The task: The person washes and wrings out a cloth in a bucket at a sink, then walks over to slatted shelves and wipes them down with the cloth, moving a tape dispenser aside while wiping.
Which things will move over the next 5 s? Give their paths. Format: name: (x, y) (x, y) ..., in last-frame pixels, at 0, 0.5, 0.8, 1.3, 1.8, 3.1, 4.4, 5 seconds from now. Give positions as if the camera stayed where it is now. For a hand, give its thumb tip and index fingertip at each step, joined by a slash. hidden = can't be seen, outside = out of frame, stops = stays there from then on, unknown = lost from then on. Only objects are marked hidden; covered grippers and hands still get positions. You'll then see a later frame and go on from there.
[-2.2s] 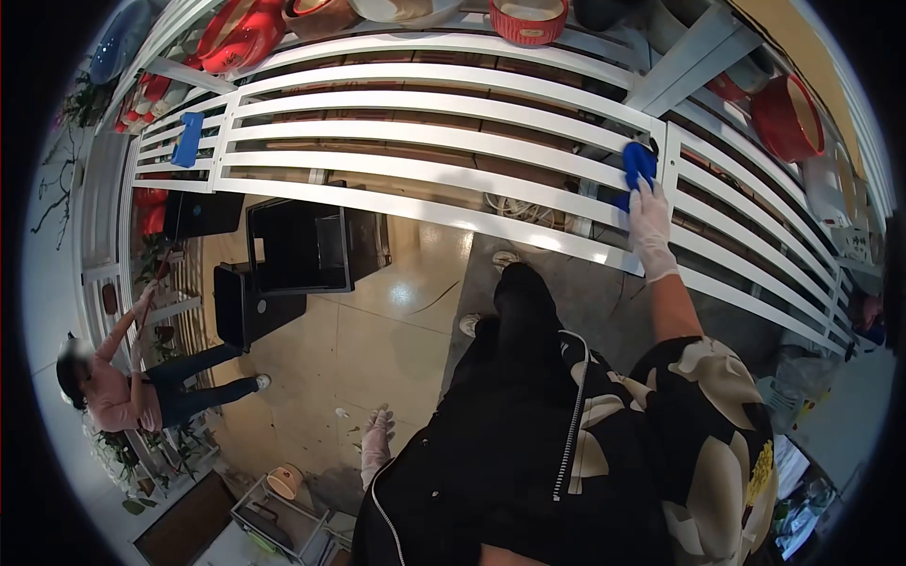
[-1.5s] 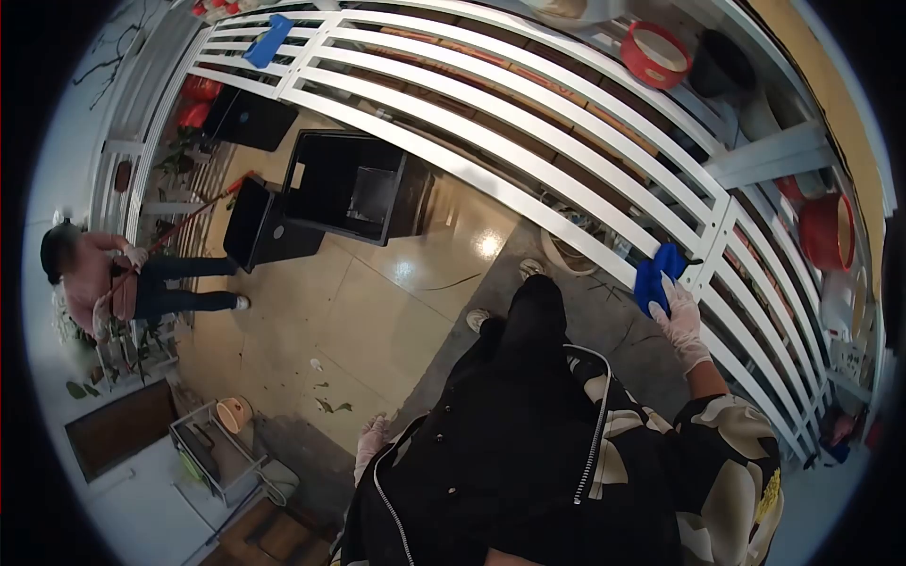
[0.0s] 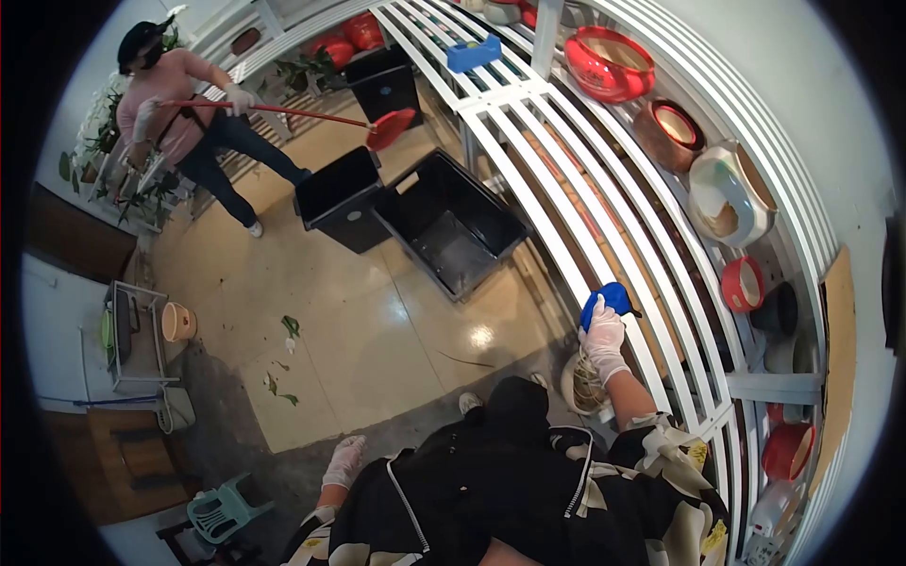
blue cloth: (607, 304) (567, 232) (526, 171) (474, 106) (485, 145) (624, 293) (477, 94) (548, 89)
left hand: (362, 437)/(364, 440) (360, 421)/(363, 425) (366, 387)/(368, 392) (377, 405)/(378, 407) (351, 388)/(359, 389) (334, 319)/(338, 322) (353, 366)/(352, 371) (355, 355)/(359, 358)
right hand: (582, 330)/(604, 296) (558, 246)/(560, 227) (516, 193)/(518, 166) (467, 124)/(463, 108) (485, 165)/(480, 155) (602, 297)/(624, 272) (471, 107)/(473, 95) (550, 82)/(558, 90)

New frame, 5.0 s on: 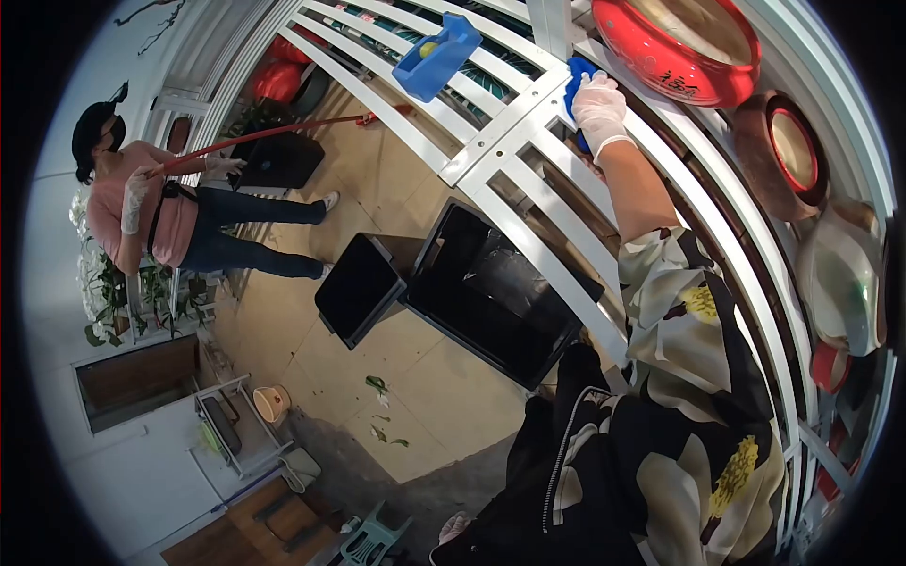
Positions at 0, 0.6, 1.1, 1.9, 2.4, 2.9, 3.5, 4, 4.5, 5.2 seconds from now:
blue cloth: (582, 88) (695, 202) (777, 358) (779, 444) (778, 410) (759, 353) (678, 209) (582, 106) (555, 138) (682, 305)
left hand: (455, 514)/(459, 507) (447, 489)/(451, 483) (448, 477)/(449, 470) (498, 488)/(497, 479) (472, 487)/(472, 480) (474, 488)/(475, 481) (476, 489)/(478, 483) (488, 526)/(488, 519) (494, 530)/(495, 523) (479, 514)/(480, 507)
right hand: (582, 76)/(597, 83) (696, 211)/(707, 184) (773, 364)/(791, 350) (770, 447)/(786, 442) (760, 420)/(780, 403) (740, 371)/(761, 341) (663, 233)/(675, 198) (571, 124)/(577, 107) (537, 143)/(560, 135) (680, 305)/(689, 303)

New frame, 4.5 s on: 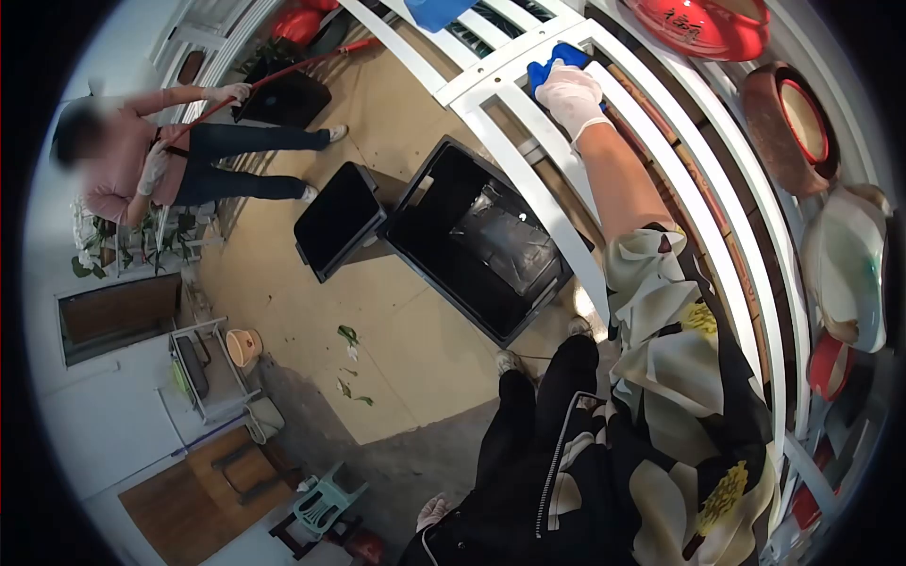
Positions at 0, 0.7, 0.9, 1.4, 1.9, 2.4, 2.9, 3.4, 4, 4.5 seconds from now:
blue cloth: (556, 68) (679, 258) (722, 375) (737, 439) (730, 474) (731, 459) (723, 407) stops
left hand: (442, 500)/(445, 492) (428, 479)/(431, 472) (408, 456)/(410, 450) (433, 462)/(437, 455) (492, 455)/(494, 444) (457, 459)/(461, 454) (464, 481)/(467, 474) (464, 485)/(468, 484) (455, 481)/(458, 478) (447, 478)/(450, 475)
right hand: (536, 68)/(562, 69) (678, 255)/(687, 259) (718, 382)/(732, 373) (726, 449)/(751, 431) (742, 486)/(753, 481) (723, 463)/(750, 453) (714, 417)/(747, 398) stops

